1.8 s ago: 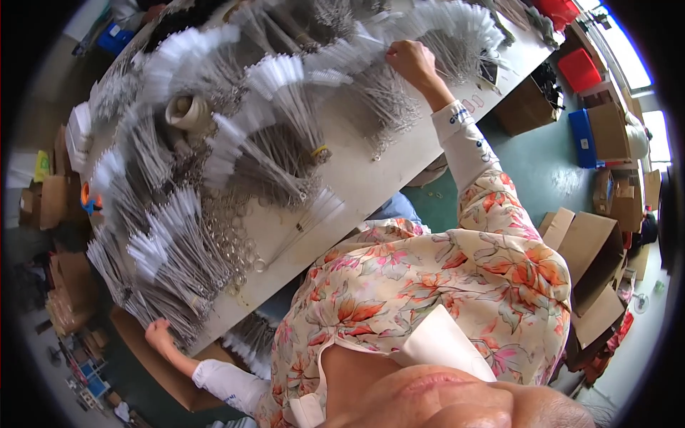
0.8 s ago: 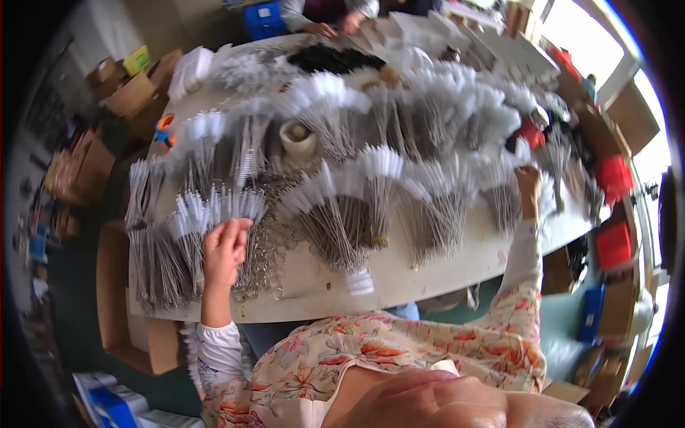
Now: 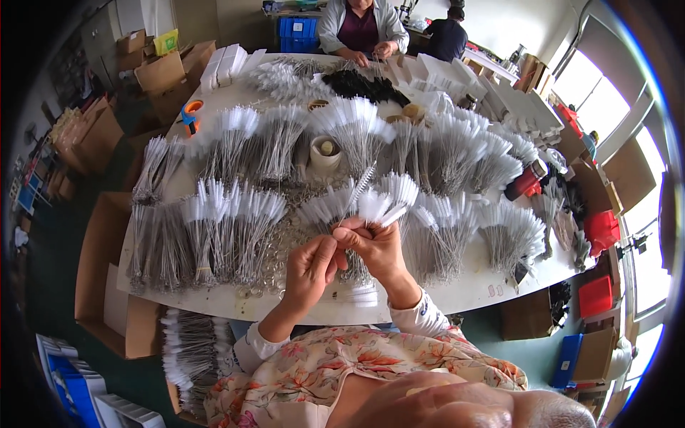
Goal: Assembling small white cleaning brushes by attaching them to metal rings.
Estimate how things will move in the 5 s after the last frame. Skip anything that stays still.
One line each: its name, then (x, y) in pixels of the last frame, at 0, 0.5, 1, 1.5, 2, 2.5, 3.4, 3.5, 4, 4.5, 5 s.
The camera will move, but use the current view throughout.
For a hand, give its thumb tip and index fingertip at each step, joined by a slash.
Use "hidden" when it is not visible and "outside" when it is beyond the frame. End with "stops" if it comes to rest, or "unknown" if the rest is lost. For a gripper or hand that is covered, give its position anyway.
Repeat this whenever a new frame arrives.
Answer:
bunch of white wire brushes: (383, 219) (427, 191) (425, 206) (425, 226) (423, 246) (400, 223) (287, 259) (302, 293) (370, 218) (360, 295) (460, 315)
left hand: (331, 238)/(345, 253) (332, 242)/(342, 237) (371, 259)/(380, 246) (369, 259)/(380, 247) (368, 259)/(381, 253) (376, 260)/(377, 235) (329, 234)/(330, 226) (341, 238)/(340, 226) (341, 244)/(314, 186) (354, 300)/(353, 284) (278, 289)/(272, 288)
right hand: (343, 230)/(338, 227) (412, 199)/(399, 206) (403, 211)/(393, 221) (407, 224)/(394, 231) (405, 234)/(393, 240) (382, 230)/(367, 221) (383, 232)/(373, 225) (379, 230)/(363, 230) (390, 224)/(378, 232) (355, 293)/(351, 298) (415, 299)/(416, 299)

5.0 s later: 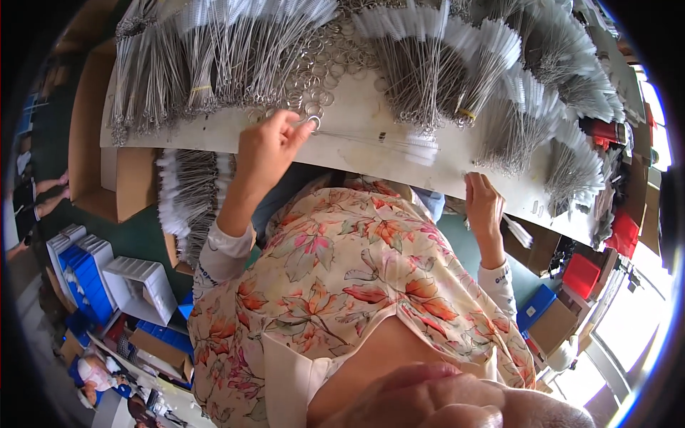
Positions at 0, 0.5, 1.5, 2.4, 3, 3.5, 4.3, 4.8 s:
white brushes on a metal ring: (385, 141) (395, 131) (378, 124) (377, 89) (382, 74) (346, 72) (363, 54) (214, 137)
bunch of white wire brushes: (510, 225) (427, 162) (436, 109) (443, 99) hidden hidden hidden hidden
left hand: (306, 119)/(297, 116) (327, 109)/(317, 105) (381, 102)/(406, 67) (398, 38)/(432, 5) (419, 32)/(445, 0) (422, 26)/(415, 40) outside (184, 168)/(184, 170)
right hand: (471, 178)/(472, 179) (354, 136)/(354, 136) (448, 101)/(431, 105) (461, 59)/(448, 49) (437, 68)/(432, 54) (442, 81)/(428, 73) (380, 50)/(387, 41) (336, 125)/(335, 121)

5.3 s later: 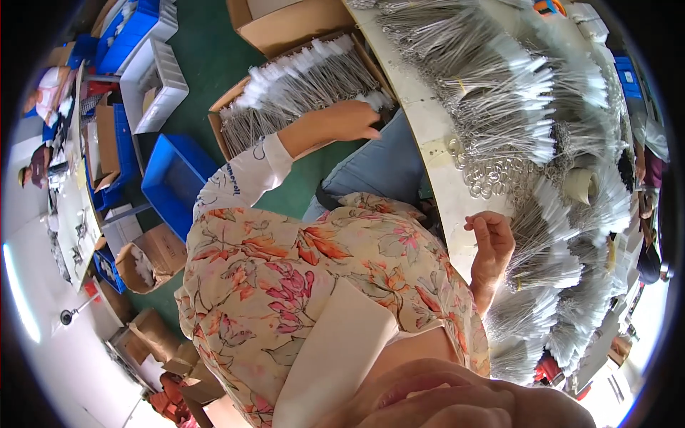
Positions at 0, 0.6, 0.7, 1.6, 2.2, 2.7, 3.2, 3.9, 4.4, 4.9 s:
white brushes on a metal ring: hidden hidden hidden hidden (611, 124) hidden (639, 192) (566, 312) (523, 365) (476, 334)
white wire brushes: hidden hidden hidden hidden (606, 261) (614, 276) hidden hidden hidden hidden
left hand: (371, 139)/(365, 127) (547, 27)/(539, 21) (534, 32)/(529, 26) (586, 121)/(580, 108) (583, 103)/(577, 100) (626, 84)/(622, 79) (598, 138)/(586, 147) (564, 279)/(575, 279) (487, 278)/(505, 281) (475, 279)/(487, 276)
right hand: (478, 220)/(479, 217) (547, 274)/(548, 271) (561, 280)/(561, 276) (603, 211)/(602, 212) (598, 260)/(595, 265) (612, 286)/(610, 283) (592, 314)/(589, 315) (563, 306)/(568, 287) (503, 317)/(503, 316) (470, 288)/(462, 292)

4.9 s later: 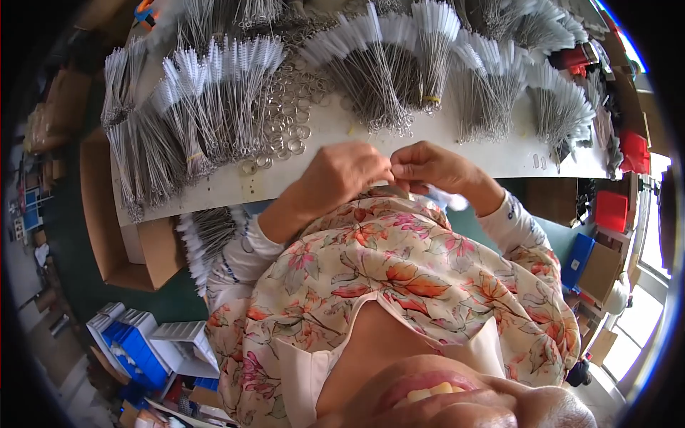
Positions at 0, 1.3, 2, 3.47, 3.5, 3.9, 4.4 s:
white brushes on a metal ring: (441, 195) (443, 98) (322, 111) (376, 156) (359, 157) stops
small metal ring: hidden (311, 118) (309, 105) (295, 168) stops
left hand: (382, 170)/(381, 156) (314, 124)/(317, 91) (296, 108)/(303, 73) (227, 100)/(221, 106) (224, 101)/(220, 107) (223, 117)/(224, 115) (136, 165)/(136, 171)
right hand: (395, 175)/(397, 186) (335, 143)/(321, 134) (326, 102)/(324, 105) (318, 146)/(318, 143) (323, 132)/(324, 129) (379, 45)/(382, 40) (499, 49)/(496, 42)

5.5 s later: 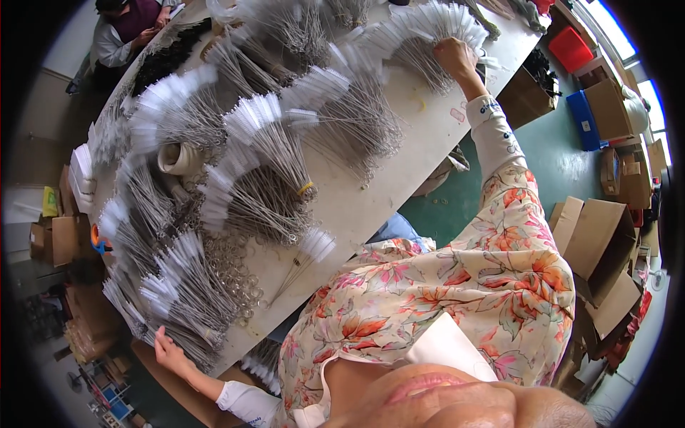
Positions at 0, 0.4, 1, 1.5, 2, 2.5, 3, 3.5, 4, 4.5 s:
white brushes on a metal ring: (306, 257) (306, 257) (306, 257) (306, 257) (306, 257) (291, 276) (275, 289) (260, 292) (227, 297) (211, 310)
small metal ring: (268, 304) hidden hidden hidden hidden hidden (264, 300) (248, 296) (205, 308) (173, 331)
bunch of white wire brushes: hidden hidden (274, 272) (337, 210) (388, 160) (337, 228) (311, 242) (315, 248) (221, 287) (207, 327)
left hand: (157, 334)/(160, 327) (176, 283)/(181, 267) (258, 238)/(247, 238) (304, 286)/(226, 230) (275, 284)/(256, 277) (278, 299)/(277, 300) (261, 301)/(265, 304) (245, 300)/(243, 290) (211, 311)/(188, 298) (172, 328)/(152, 323)
right hand: (437, 48)/(441, 46) (342, 9)/(329, 21) (236, 196)/(227, 212) (267, 253)/(268, 253) (338, 209)/(345, 203) (299, 273)/(294, 272) (280, 297)/(280, 293) (275, 296)/(273, 292) (214, 280)/(222, 285) (186, 324)/(185, 316)

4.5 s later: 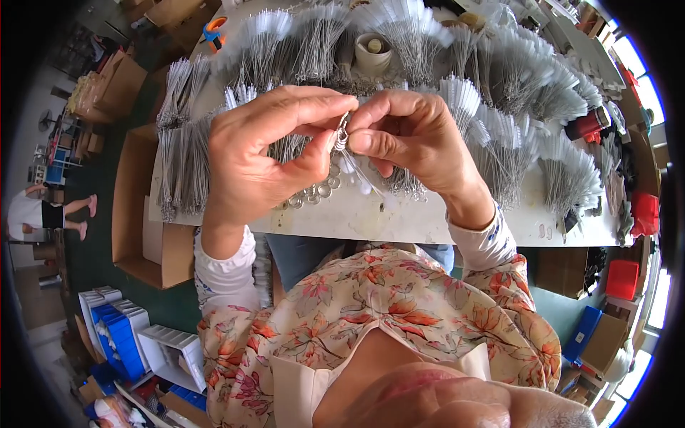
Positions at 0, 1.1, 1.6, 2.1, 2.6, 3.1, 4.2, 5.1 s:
white brushes on a metal ring: (351, 160) (534, 127) (194, 236) (239, 259) hidden hidden hidden hidden
small metal ring: (344, 126) (372, 128) (216, 137) hidden hidden hidden hidden hidden
white wire brush: hidden hidden hidden hidden hidden hidden (301, 13) outside
left hand: (327, 126)/(347, 94) (353, 116)/(358, 113) (194, 129)/(219, 120) (268, 257)/(267, 255) (264, 260)/(274, 250) (220, 76)/(217, 83) (304, 27)/(294, 31) outside
right hand: (353, 140)/(350, 134) (390, 130)/(385, 133) (286, 155)/(286, 143) (340, 213)/(336, 208) (354, 189)/(350, 184) (466, 82)/(463, 79) (485, 38)/(486, 39) (545, 44)/(540, 48)

